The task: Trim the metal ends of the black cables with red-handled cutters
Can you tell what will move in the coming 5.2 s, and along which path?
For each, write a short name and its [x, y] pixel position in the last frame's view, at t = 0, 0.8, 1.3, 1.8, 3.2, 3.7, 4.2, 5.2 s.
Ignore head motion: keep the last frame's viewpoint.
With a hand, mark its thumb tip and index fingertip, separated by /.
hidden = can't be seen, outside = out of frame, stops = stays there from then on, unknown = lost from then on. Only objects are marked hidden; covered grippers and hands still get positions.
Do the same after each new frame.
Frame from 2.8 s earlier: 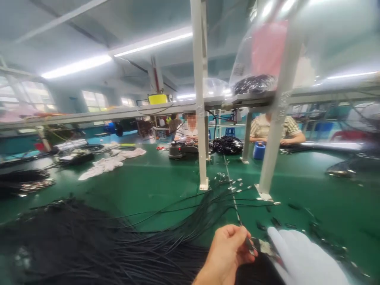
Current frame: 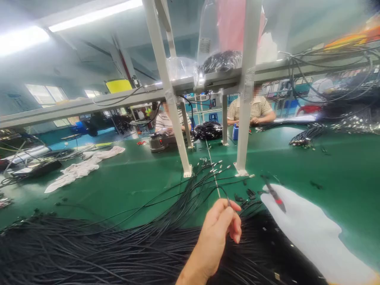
red-handled cutters: [277, 198] [252, 227] [251, 231] [246, 233] [237, 228] [244, 219] [250, 210] [249, 214]
black cable with metal plug: [229, 203] [219, 203] [220, 204] [220, 206] [211, 210] [219, 215] [214, 211] [229, 212]
left hand: [234, 206]/[240, 212] [223, 197]/[222, 201] [227, 201]/[225, 204] [223, 201]/[223, 203] [215, 194]/[218, 206] [224, 199]/[222, 212] [220, 212]/[221, 220] [231, 213]/[233, 220]
right hand: [266, 195]/[266, 195] [247, 226]/[249, 234] [247, 236]/[256, 252] [243, 248]/[254, 258] [236, 228]/[246, 239] unknown

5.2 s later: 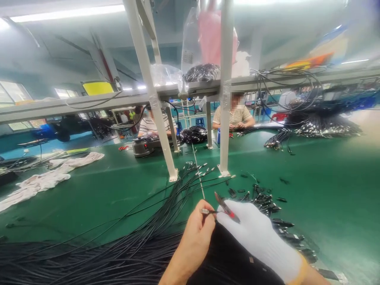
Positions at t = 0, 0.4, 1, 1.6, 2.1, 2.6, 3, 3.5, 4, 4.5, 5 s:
red-handled cutters: [229, 211] [228, 211] [227, 213] [222, 221] [230, 213] [230, 210] [224, 222] [229, 211] [224, 220] [225, 226] [238, 208]
black cable with metal plug: [211, 212] [210, 213] [210, 211] [210, 216] [216, 215] [214, 214] [209, 216] [216, 215] [214, 214] [210, 213] [224, 220]
left hand: [213, 213]/[214, 219] [209, 213]/[210, 219] [214, 210]/[216, 216] [213, 211]/[215, 222] [211, 216]/[218, 217] [208, 214]/[215, 217] [213, 216]/[209, 228] [213, 216]/[211, 228] [211, 214]/[213, 218] [213, 213]/[210, 217] [228, 217]/[223, 221]
right hand: [221, 212]/[229, 222] [222, 215]/[231, 225] [223, 211]/[227, 217] [225, 216]/[224, 223] [225, 217]/[234, 224] [223, 216]/[227, 224] [224, 217]/[219, 220] [219, 226]/[227, 232] [217, 220]/[224, 230] [218, 221]/[216, 223] [224, 215]/[219, 213]

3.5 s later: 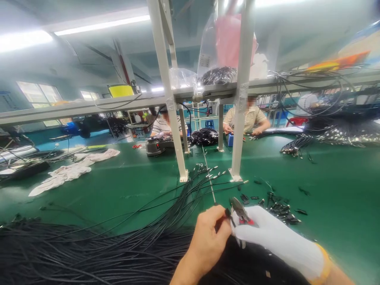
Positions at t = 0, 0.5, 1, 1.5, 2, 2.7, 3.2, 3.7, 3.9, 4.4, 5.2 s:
red-handled cutters: [243, 215] [237, 224] [238, 231] [253, 214] [255, 214] [265, 227] [333, 210] [271, 198] [251, 211] [244, 210] [239, 211]
black cable with metal plug: [229, 219] [227, 217] [223, 216] [238, 224] [237, 222] [243, 215] [231, 211] [221, 205] [224, 207] [230, 214] [238, 222]
left hand: [226, 219]/[224, 231] [224, 217]/[227, 221] [226, 216]/[223, 220] [244, 221]/[238, 225] [241, 220]/[237, 227] [243, 219]/[244, 228] [240, 215]/[235, 225] [229, 208]/[226, 217] [230, 208]/[227, 219] [231, 215]/[234, 219] [236, 221]/[242, 237]
right hand: [233, 230]/[241, 237] [230, 224]/[237, 235] [231, 225]/[228, 227] [238, 220]/[232, 217] [239, 216]/[239, 224] [248, 209]/[253, 220] [318, 174]/[317, 188] [263, 195]/[262, 196] [252, 206]/[247, 199] [246, 208]/[242, 206] [243, 212]/[238, 212]

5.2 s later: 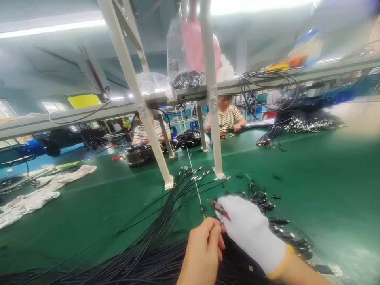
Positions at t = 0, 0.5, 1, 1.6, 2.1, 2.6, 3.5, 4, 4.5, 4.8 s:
red-handled cutters: [223, 211] [221, 209] [220, 207] [228, 207] [219, 215] [218, 214] [247, 197] [292, 177] [295, 176] [297, 175]
black cable with metal plug: [221, 222] [221, 219] [220, 214] [199, 210] [202, 210] [203, 210] [199, 206] [188, 175] hidden hidden
left hand: [218, 223]/[225, 238] [216, 237]/[226, 222] [220, 235]/[229, 226] [198, 208]/[203, 206] [201, 208]/[206, 223] [203, 212]/[208, 224] [202, 208]/[207, 212] [194, 160]/[194, 163] [194, 165]/[190, 163] [208, 199]/[208, 205]
right hand: [226, 211]/[222, 212] [226, 210]/[224, 210] [230, 212]/[226, 212] [228, 206]/[229, 205] [225, 214]/[222, 207] [225, 210]/[226, 212] [239, 190]/[246, 202] [280, 174]/[283, 183] unknown

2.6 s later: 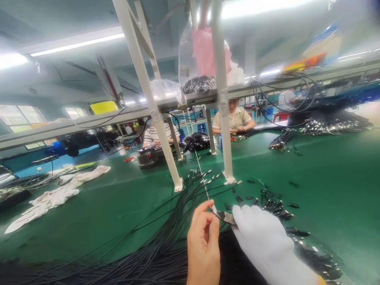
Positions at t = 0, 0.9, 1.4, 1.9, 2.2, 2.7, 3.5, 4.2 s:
red-handled cutters: [231, 219] [261, 202] [313, 183] [316, 182] [318, 181] [313, 180] [290, 193] [262, 207]
black cable with metal plug: [216, 214] [211, 209] [199, 177] hidden hidden hidden hidden hidden
black cable with metal plug: hidden hidden hidden hidden hidden [213, 238] [243, 194] [229, 215]
left hand: [216, 216]/[221, 229] [215, 211]/[220, 216] [206, 163]/[206, 166] [204, 167]/[200, 165] [219, 203]/[219, 209] [209, 239]/[210, 244] [213, 191]/[218, 195] [241, 224]/[238, 221]
right hand: [238, 215]/[239, 218] [253, 195]/[260, 208] [299, 180]/[302, 189] unknown

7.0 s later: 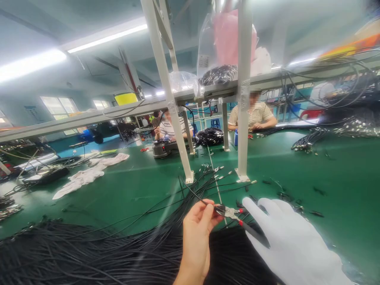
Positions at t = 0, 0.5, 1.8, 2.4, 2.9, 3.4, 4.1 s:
red-handled cutters: [240, 217] [239, 219] [238, 221] [238, 221] [240, 225] [241, 229] [246, 218]
black cable with metal plug: [208, 204] [207, 204] [205, 205] [212, 211] [215, 218] [215, 219] [208, 211]
left hand: [215, 202]/[214, 204] [214, 201]/[214, 204] [212, 203]/[208, 202] [218, 212]/[219, 208] [224, 223]/[224, 219] [222, 225]/[223, 225] [216, 215]/[215, 214]
right hand: [252, 223]/[247, 201] [252, 227]/[246, 209] [249, 227]/[246, 210] [250, 224]/[244, 203] [252, 227]/[244, 204] [252, 232]/[247, 215] [254, 224]/[253, 216]

